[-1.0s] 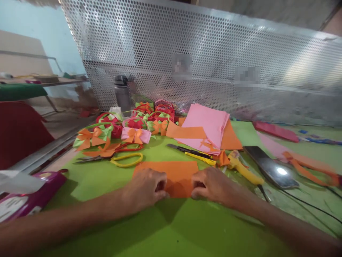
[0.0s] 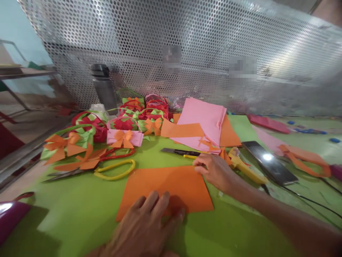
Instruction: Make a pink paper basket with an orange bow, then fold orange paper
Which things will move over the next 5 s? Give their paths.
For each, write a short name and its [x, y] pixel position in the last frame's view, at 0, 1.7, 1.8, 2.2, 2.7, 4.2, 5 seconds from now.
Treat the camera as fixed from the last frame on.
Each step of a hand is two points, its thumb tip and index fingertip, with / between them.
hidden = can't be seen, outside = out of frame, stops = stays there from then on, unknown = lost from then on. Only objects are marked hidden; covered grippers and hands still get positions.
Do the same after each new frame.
orange paper sheet: [166, 190] [163, 206] [163, 209] [169, 204] [168, 200] [170, 194] [171, 195]
right hand: [198, 166]/[194, 169] [206, 214]/[197, 212] [204, 212]/[195, 210] [207, 248]/[186, 222] [200, 212]/[206, 222] [197, 197]/[207, 208] [195, 196]/[208, 206]

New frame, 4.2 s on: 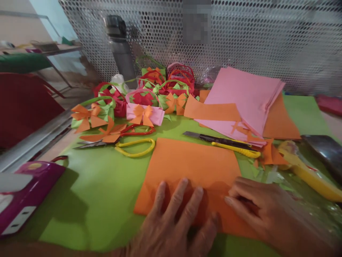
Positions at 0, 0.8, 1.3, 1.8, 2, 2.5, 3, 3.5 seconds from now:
left hand: [197, 234]/[215, 216] [198, 232]/[216, 214] [198, 229]/[215, 213] [198, 233]/[219, 216] [201, 236]/[216, 216] [198, 228]/[211, 212] [200, 229]/[210, 212] [198, 227]/[208, 212]
right hand: [227, 194]/[241, 210] [231, 197]/[243, 209] [229, 196]/[241, 208] [227, 193]/[238, 206] [228, 194]/[241, 208] [242, 201]/[258, 219] [241, 196]/[258, 210] [245, 198]/[257, 211]

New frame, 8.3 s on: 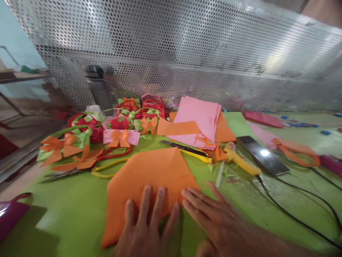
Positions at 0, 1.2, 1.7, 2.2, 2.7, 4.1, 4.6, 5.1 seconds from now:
orange paper sheet: [150, 187] [165, 182] [162, 180] [161, 182] [163, 182] [183, 178] stops
left hand: [159, 229]/[177, 208] outside/[141, 225] outside/[179, 213] outside/[180, 220] outside/[179, 221] [189, 203]/[180, 216] [191, 214]/[176, 226] [187, 215]/[174, 228]
right hand: [194, 252]/[183, 205] outside/[196, 203] [201, 199]/[198, 198] [183, 214]/[191, 216] [203, 206]/[215, 209] [205, 211]/[207, 210] [206, 207]/[208, 212] [204, 208]/[211, 213]

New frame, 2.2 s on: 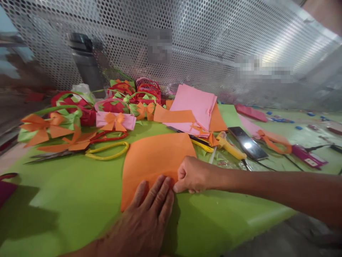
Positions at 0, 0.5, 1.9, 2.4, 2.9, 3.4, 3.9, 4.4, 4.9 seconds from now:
orange paper sheet: [158, 164] [160, 164] [180, 160] [178, 161] [180, 161] [179, 163] [178, 163] stops
left hand: outside/[175, 196] outside/[174, 196] [186, 180]/[177, 191] [185, 190]/[173, 199] [182, 191]/[171, 201] [163, 191]/[143, 205] [152, 189]/[131, 206] [143, 190]/[115, 207] [130, 190]/[104, 204]
right hand: [178, 190]/[186, 191] [196, 184]/[206, 186] [197, 188]/[199, 187] [198, 185]/[200, 189] [196, 186]/[202, 190] stops

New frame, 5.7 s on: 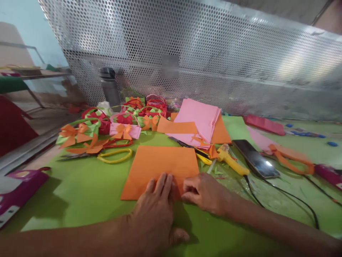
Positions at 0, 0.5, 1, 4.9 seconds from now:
yellow and black utility knife: [196, 151] [196, 151] [196, 151] [183, 134]
left hand: [191, 235]/[175, 186] [183, 251]/[171, 188] [168, 229]/[179, 195] unknown
right hand: [184, 196]/[188, 200] [188, 253]/[184, 196] [186, 213]/[183, 195] [194, 136]/[193, 136]

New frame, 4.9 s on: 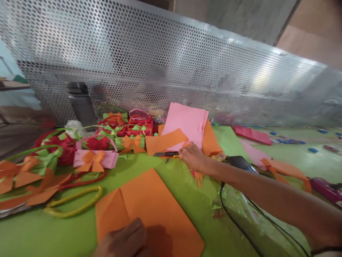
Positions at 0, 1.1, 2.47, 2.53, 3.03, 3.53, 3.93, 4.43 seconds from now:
orange paper sheet: hidden [159, 220] [156, 213] [156, 213] [157, 238] [158, 230] [163, 233] [154, 235]
yellow and black utility knife: [172, 154] [179, 146] stops
right hand: [184, 157]/[183, 157] [179, 179]/[176, 170] [176, 235]/[178, 241] [176, 235]/[177, 240] [187, 243]/[189, 244] [178, 216]/[182, 222] [182, 219]/[182, 225] [174, 210]/[176, 222]

